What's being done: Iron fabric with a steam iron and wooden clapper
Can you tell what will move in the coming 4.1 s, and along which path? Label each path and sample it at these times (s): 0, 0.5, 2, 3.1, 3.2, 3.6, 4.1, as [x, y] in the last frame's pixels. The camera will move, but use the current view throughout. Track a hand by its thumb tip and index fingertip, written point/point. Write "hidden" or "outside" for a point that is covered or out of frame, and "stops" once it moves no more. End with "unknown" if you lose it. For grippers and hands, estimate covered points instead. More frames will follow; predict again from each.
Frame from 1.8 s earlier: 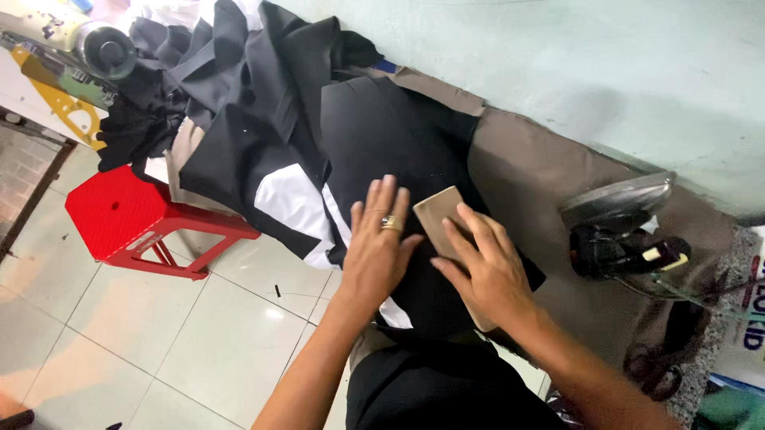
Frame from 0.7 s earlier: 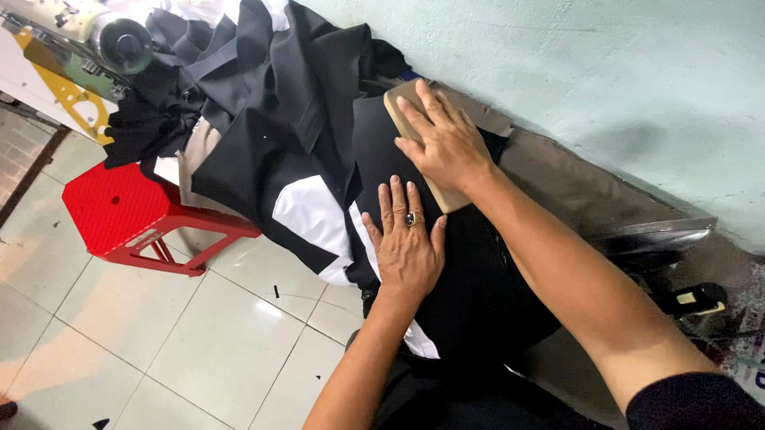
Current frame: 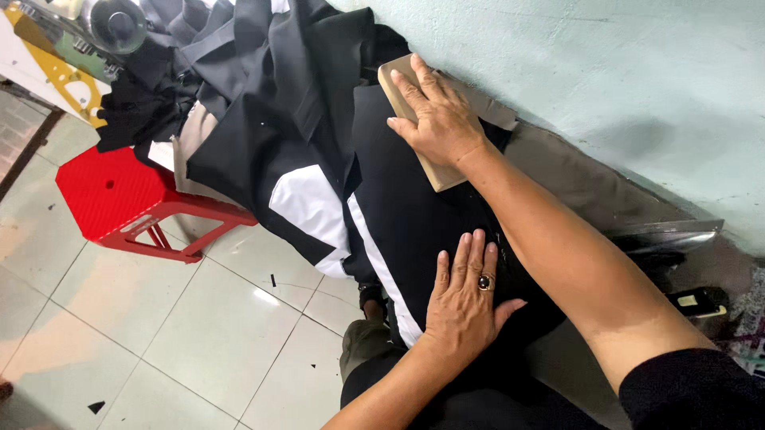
wooden clapper block: [424, 123] [428, 125] [491, 234] [477, 191] [474, 194] [437, 136] [419, 98]
left hand: [522, 302]/[492, 243] [528, 306]/[494, 244] [430, 91]/[422, 75] [441, 112]/[416, 73] [438, 113]/[416, 74] [375, 33]/[397, 61] [363, 35]/[373, 47]
right hand: [389, 124]/[392, 72] [392, 119]/[398, 70] [457, 226]/[463, 182] [446, 185]/[448, 138] [443, 186]/[443, 143] [412, 134]/[411, 86] [393, 94]/[392, 51]

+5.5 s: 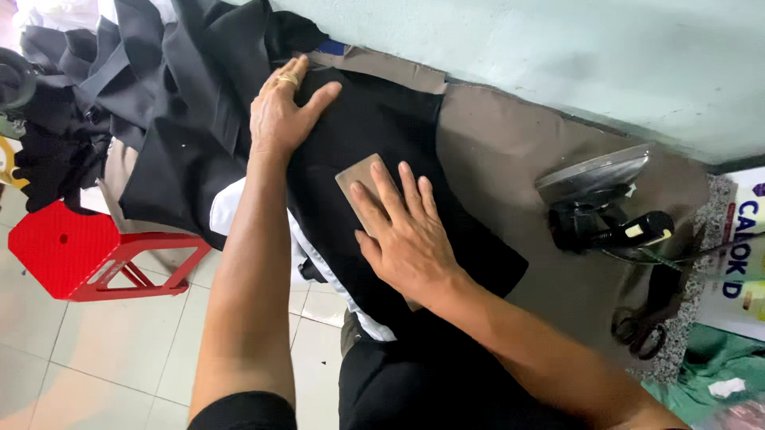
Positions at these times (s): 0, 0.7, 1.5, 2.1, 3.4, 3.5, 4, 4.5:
wooden clapper block: [390, 231] [352, 212] [295, 177] [290, 178] [283, 176] [283, 176] [284, 176] [289, 177]
steam iron: [600, 205] [596, 204] [425, 230] [385, 177] [328, 100] [328, 99] [336, 94] [384, 194]
left hand: [340, 91]/[308, 62] [384, 207]/[347, 169] [321, 169]/[291, 134] [314, 171]/[283, 137] [307, 171]/[276, 138] [308, 171]/[277, 138] [309, 170]/[280, 138] [317, 171]/[284, 137]
right hand: [362, 234]/[354, 183] [596, 221]/[600, 223] [365, 189]/[411, 185] [306, 107]/[360, 120] [228, 7]/[280, 60] [230, 6]/[280, 61] [257, 8]/[303, 59] [295, 122]/[347, 158]

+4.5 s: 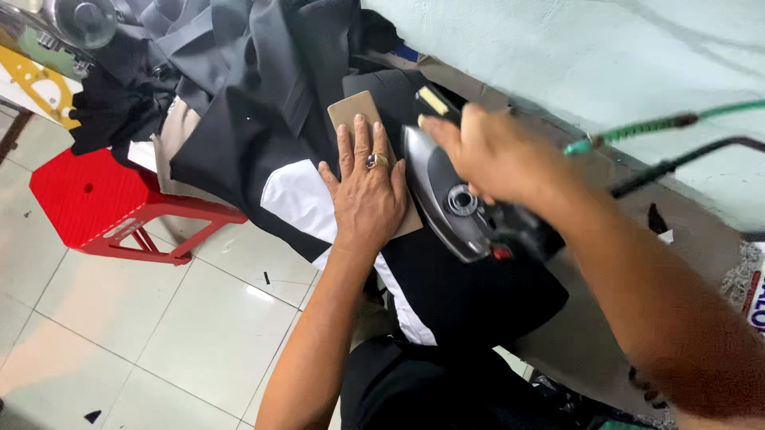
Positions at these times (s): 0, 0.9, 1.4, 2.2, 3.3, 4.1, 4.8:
wooden clapper block: [375, 165] [423, 148] [421, 128] [446, 180] [472, 264] [417, 220] [414, 221]
steam iron: [472, 197] [536, 296] [548, 312] [559, 346] [590, 320] [542, 251] [502, 196]
left hand: [404, 164]/[380, 126] [447, 139]/[427, 94] [444, 112]/[421, 67] [472, 173]/[451, 122] [493, 243]/[466, 204] [437, 201]/[410, 163] [432, 201]/[405, 164]
right hand: [433, 112]/[460, 155] [523, 248]/[544, 243] [530, 267]/[556, 284] [547, 312]/[566, 317] [583, 277]/[605, 291] [517, 190]/[546, 188] [466, 120]/[499, 141]

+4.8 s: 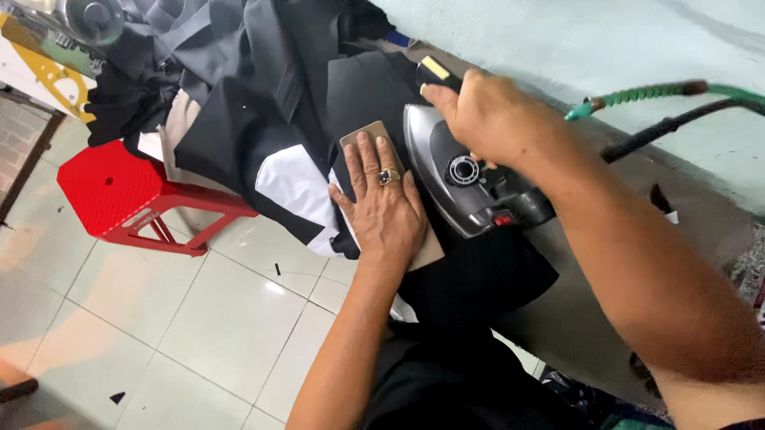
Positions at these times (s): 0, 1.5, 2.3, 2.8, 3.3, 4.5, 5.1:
wooden clapper block: [391, 197] [374, 163] [374, 161] [377, 161] [378, 167] [396, 74] [416, 109]
steam iron: [471, 167] [418, 97] [410, 79] [409, 69] [493, 203] [529, 253] [535, 264]
left hand: [408, 177]/[380, 141] [391, 145]/[365, 109] [393, 146]/[367, 110] [395, 146]/[367, 108] [403, 144]/[368, 107] [415, 44]/[382, 1] [428, 81]/[401, 39]
right hand: [428, 89]/[468, 113] [378, 7]/[420, 41] outside/[406, 47] outside/[400, 32] [467, 126]/[494, 150] [494, 212]/[528, 224] [500, 211]/[536, 230]

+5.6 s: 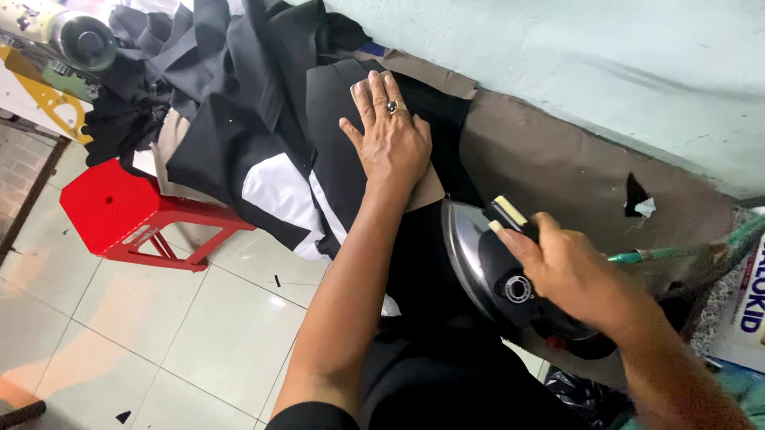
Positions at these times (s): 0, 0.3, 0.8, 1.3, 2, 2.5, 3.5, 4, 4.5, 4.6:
wooden clapper block: [397, 142] [408, 165] [432, 219] [439, 243] [442, 243] [472, 256] [523, 278] stops
steam iron: [520, 278] [590, 259] [624, 194] [618, 195] [620, 196] [605, 189] stops
black trousers with white pockets: [377, 177] [377, 177] [377, 177] [377, 177] [377, 177] [377, 177] [361, 157] [314, 82] [364, 157] [367, 160]
left hand: [411, 119]/[387, 80] [426, 145]/[398, 102] [458, 200]/[433, 153] [463, 225]/[437, 180] [466, 228]/[442, 181] [561, 291]/[576, 261] [303, 261]/[317, 207] [257, 190]/[269, 158] [342, 286]/[342, 256] [352, 286]/[347, 255]
right hand: [507, 232]/[537, 258] [569, 232]/[594, 252] [608, 206]/[625, 213] [606, 207]/[618, 217] [602, 221]/[620, 222] [616, 294]/[623, 287] [545, 196]/[505, 179] [444, 76]/[435, 68] [479, 184]/[461, 161] [483, 187]/[465, 161]

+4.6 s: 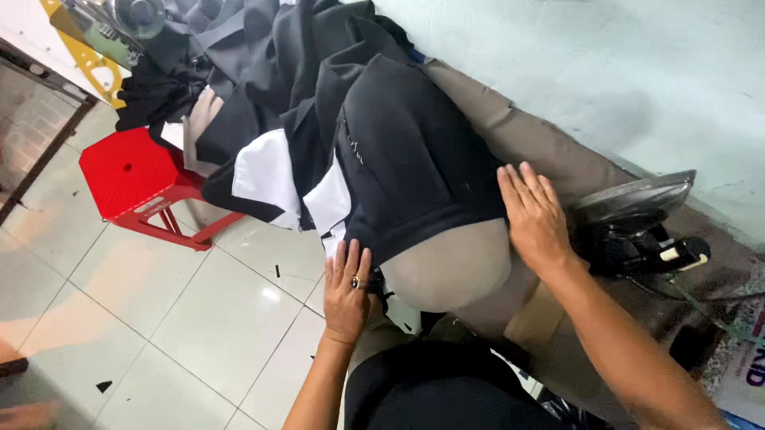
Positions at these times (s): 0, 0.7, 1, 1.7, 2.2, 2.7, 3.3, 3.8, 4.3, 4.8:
steam iron: [637, 229] [637, 229] [632, 221] [491, 250] [462, 192] [429, 148] [382, 118] [375, 107] [407, 109] [439, 122]
black trousers with white pockets: [400, 161] [389, 155] [388, 160] [378, 155] [350, 122] stops
left hand: [369, 285]/[370, 252] [455, 279]/[449, 230] [441, 227]/[437, 189] [398, 150]/[416, 105] [388, 105]/[389, 80] [339, 112]/[319, 87] [392, 183]/[351, 156] [405, 202]/[371, 172] [389, 164]/[358, 133] [398, 165]/[370, 136]
right hand: [515, 202]/[502, 175] [537, 269]/[570, 235] [634, 228]/[638, 239] [459, 219]/[502, 233] [432, 143]/[471, 158] [389, 97]/[437, 110] [326, 76]/[377, 81] [310, 53]/[367, 77] [353, 52]/[397, 84] [400, 56]/[438, 100]

